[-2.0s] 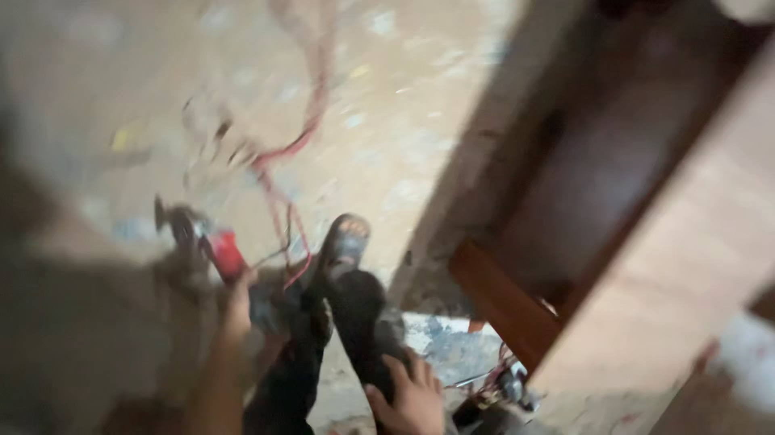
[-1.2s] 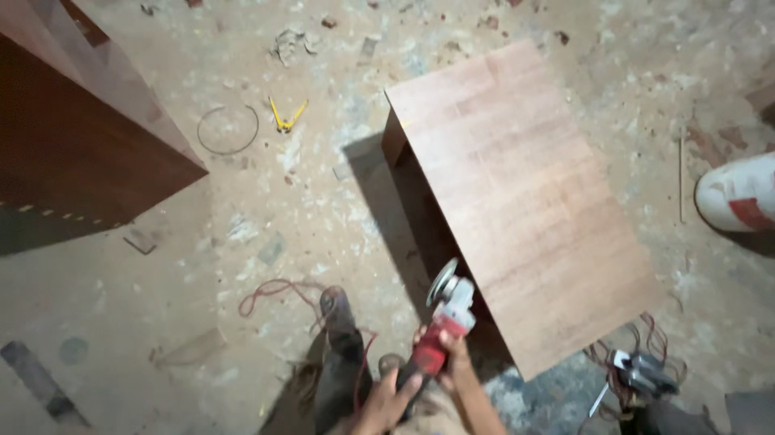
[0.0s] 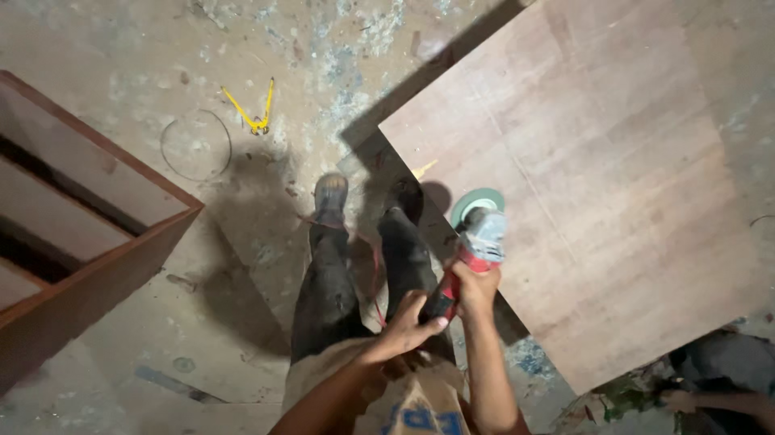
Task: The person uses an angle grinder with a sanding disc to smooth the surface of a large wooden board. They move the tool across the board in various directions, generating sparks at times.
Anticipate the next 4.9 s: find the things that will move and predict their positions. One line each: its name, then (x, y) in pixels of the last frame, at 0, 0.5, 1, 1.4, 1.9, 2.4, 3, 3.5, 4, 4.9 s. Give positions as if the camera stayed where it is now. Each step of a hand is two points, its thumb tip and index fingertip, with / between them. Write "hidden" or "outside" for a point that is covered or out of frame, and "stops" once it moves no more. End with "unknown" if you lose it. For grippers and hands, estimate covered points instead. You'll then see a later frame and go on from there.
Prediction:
red and silver corded angle grinder: (470, 260) (397, 170) (396, 168) (392, 170) (416, 205) (433, 209) (430, 211) (427, 207) (437, 210) (443, 219)
left hand: (444, 320)/(437, 293) (394, 213)/(375, 176) (384, 209)/(369, 169) (382, 218)/(370, 182) (391, 241)/(389, 198) (407, 246)/(406, 204) (409, 251)/(401, 210) (411, 247)/(402, 208) (426, 245)/(414, 204) (418, 229)/(434, 229)
right hand: (451, 262)/(459, 250) (377, 172)/(397, 169) (375, 163)/(390, 165) (372, 168)/(391, 166) (394, 196)/(408, 198) (412, 198)/(421, 203) (408, 210)/(417, 213) (410, 205)/(426, 204) (422, 206)/(438, 207) (424, 216)/(447, 216)

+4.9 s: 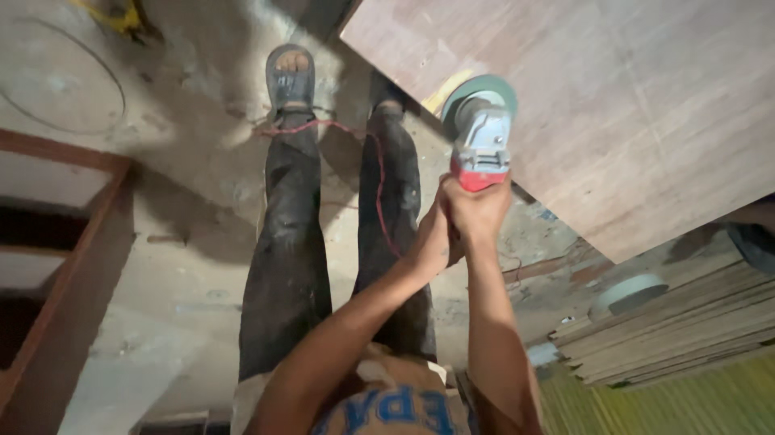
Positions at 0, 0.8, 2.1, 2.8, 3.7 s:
red and silver corded angle grinder: (480, 173) (490, 178) (380, 137) (377, 148) (496, 225)
left hand: (444, 197)/(465, 182) (455, 202)/(480, 190) (416, 206)/(399, 167) (391, 223)/(379, 183) (457, 264)/(456, 211)
right hand: (452, 180)/(484, 164) (459, 184)/(493, 167) (365, 160)/(405, 145) (364, 162)/(399, 155) (475, 216)/(480, 221)

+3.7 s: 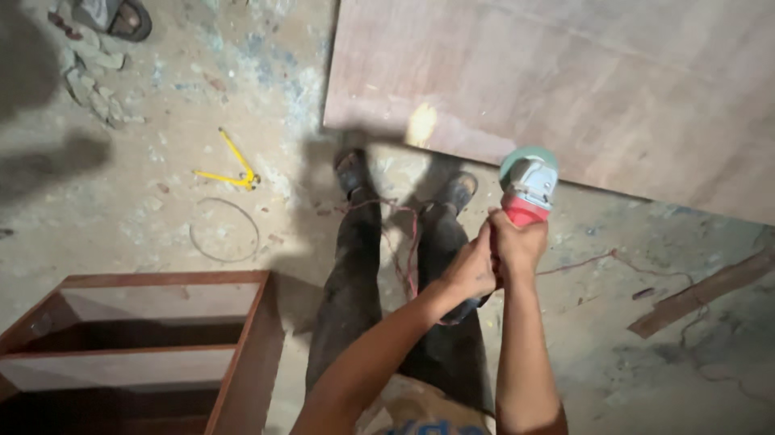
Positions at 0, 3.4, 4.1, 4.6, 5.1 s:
red and silver corded angle grinder: (522, 211) (706, 402) outside (515, 43) (423, 71)
left hand: (501, 261)/(483, 213) (528, 409)/(537, 391) outside (547, 98)/(587, 49) (450, 107)/(461, 49)
right hand: (489, 208)/(504, 213) outside/(758, 357) outside (484, 98)/(493, 64) (420, 102)/(416, 59)

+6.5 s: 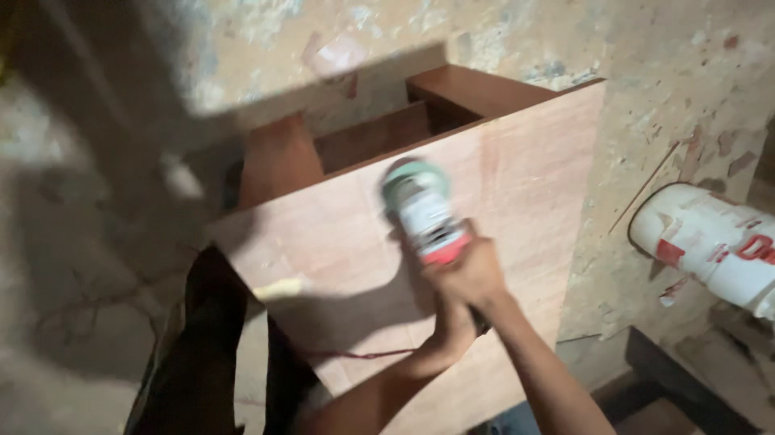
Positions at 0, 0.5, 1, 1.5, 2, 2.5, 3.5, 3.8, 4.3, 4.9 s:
red and silver corded angle grinder: (442, 244) (535, 184) (501, 205) (576, 175) (594, 153) (586, 195) (590, 159) (574, 250) (556, 360) (572, 322)
left hand: (452, 267)/(478, 268) (505, 208)/(534, 198) (499, 237)/(531, 226) (549, 195)/(571, 202) (575, 170)/(577, 180) (552, 257)/(547, 186) (568, 213)/(578, 140) (545, 296)/(551, 244) (522, 390)/(542, 339) (552, 369)/(578, 339)
right hand: (432, 263)/(451, 233) (511, 201)/(534, 182) (496, 226)/(518, 200) (557, 188)/(564, 181) (573, 164)/(580, 167) (574, 194)/(569, 201) (572, 154)/(562, 166) (567, 244)/(557, 255) (549, 347)/(541, 351) (553, 313)/(546, 316)

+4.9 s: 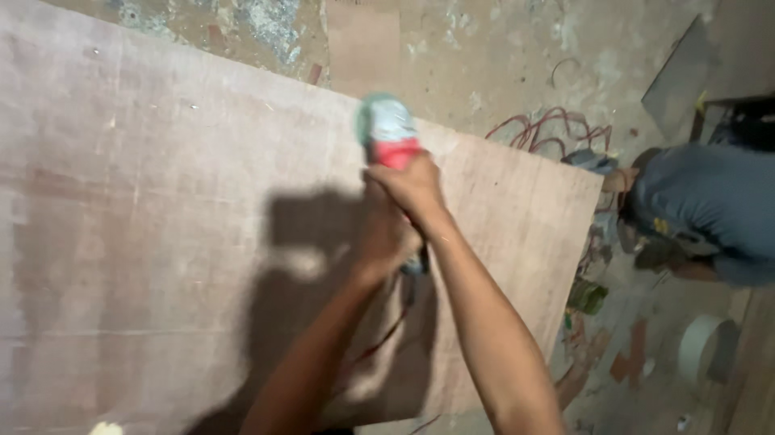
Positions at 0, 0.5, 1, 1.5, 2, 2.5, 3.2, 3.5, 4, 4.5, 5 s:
red and silver corded angle grinder: (395, 155) (510, 201) (520, 186) (489, 223) (147, 391) (173, 154) (116, 88) (191, 109) (335, 207) (132, 94) (429, 206)
left hand: (431, 221)/(396, 171) (503, 265)/(474, 212) (526, 232)/(509, 201) (445, 294)/(430, 274) (241, 336)/(245, 313) (207, 199)/(226, 175) (192, 133)/(139, 113) (251, 185)/(192, 144) (347, 288)/(305, 214) (206, 172)/(124, 119) (433, 279)/(400, 211)
right hand: (372, 172)/(395, 173) (485, 205)/(495, 209) (497, 195)/(508, 200) (463, 243)/(484, 236) (139, 426)/(114, 377) (150, 192)/(178, 172) (59, 127)/(106, 105) (162, 135)/(207, 133) (302, 211)/(322, 204) (82, 113)/(139, 118) (406, 209)/(414, 220)

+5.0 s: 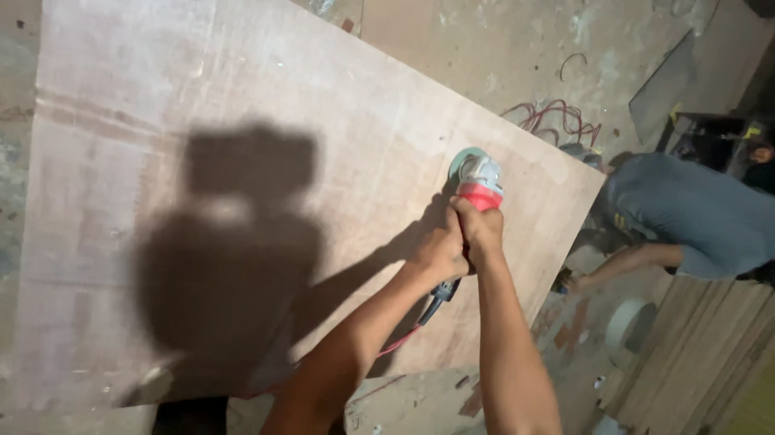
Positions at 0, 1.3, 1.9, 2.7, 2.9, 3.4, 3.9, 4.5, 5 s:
red and silver corded angle grinder: (477, 201) (439, 192) (194, 156) (390, 266) (155, 331) (429, 222) (327, 324) (393, 276) (197, 398)
left hand: (472, 267)/(446, 200) (444, 257)/(423, 202) (347, 246)/(306, 211) (426, 331)/(398, 276) (327, 298)/(280, 262) (428, 291)/(402, 251) (367, 358)/(336, 330) (416, 334)/(382, 298) (273, 425)/(260, 385)
right hand: (456, 201)/(459, 211) (416, 203)/(429, 203) (164, 191)/(178, 166) (364, 285)/(396, 263) (170, 366)/(174, 319) (408, 227)/(429, 225) (300, 357)/(322, 325) (375, 283)/(397, 269) (182, 430)/(212, 385)

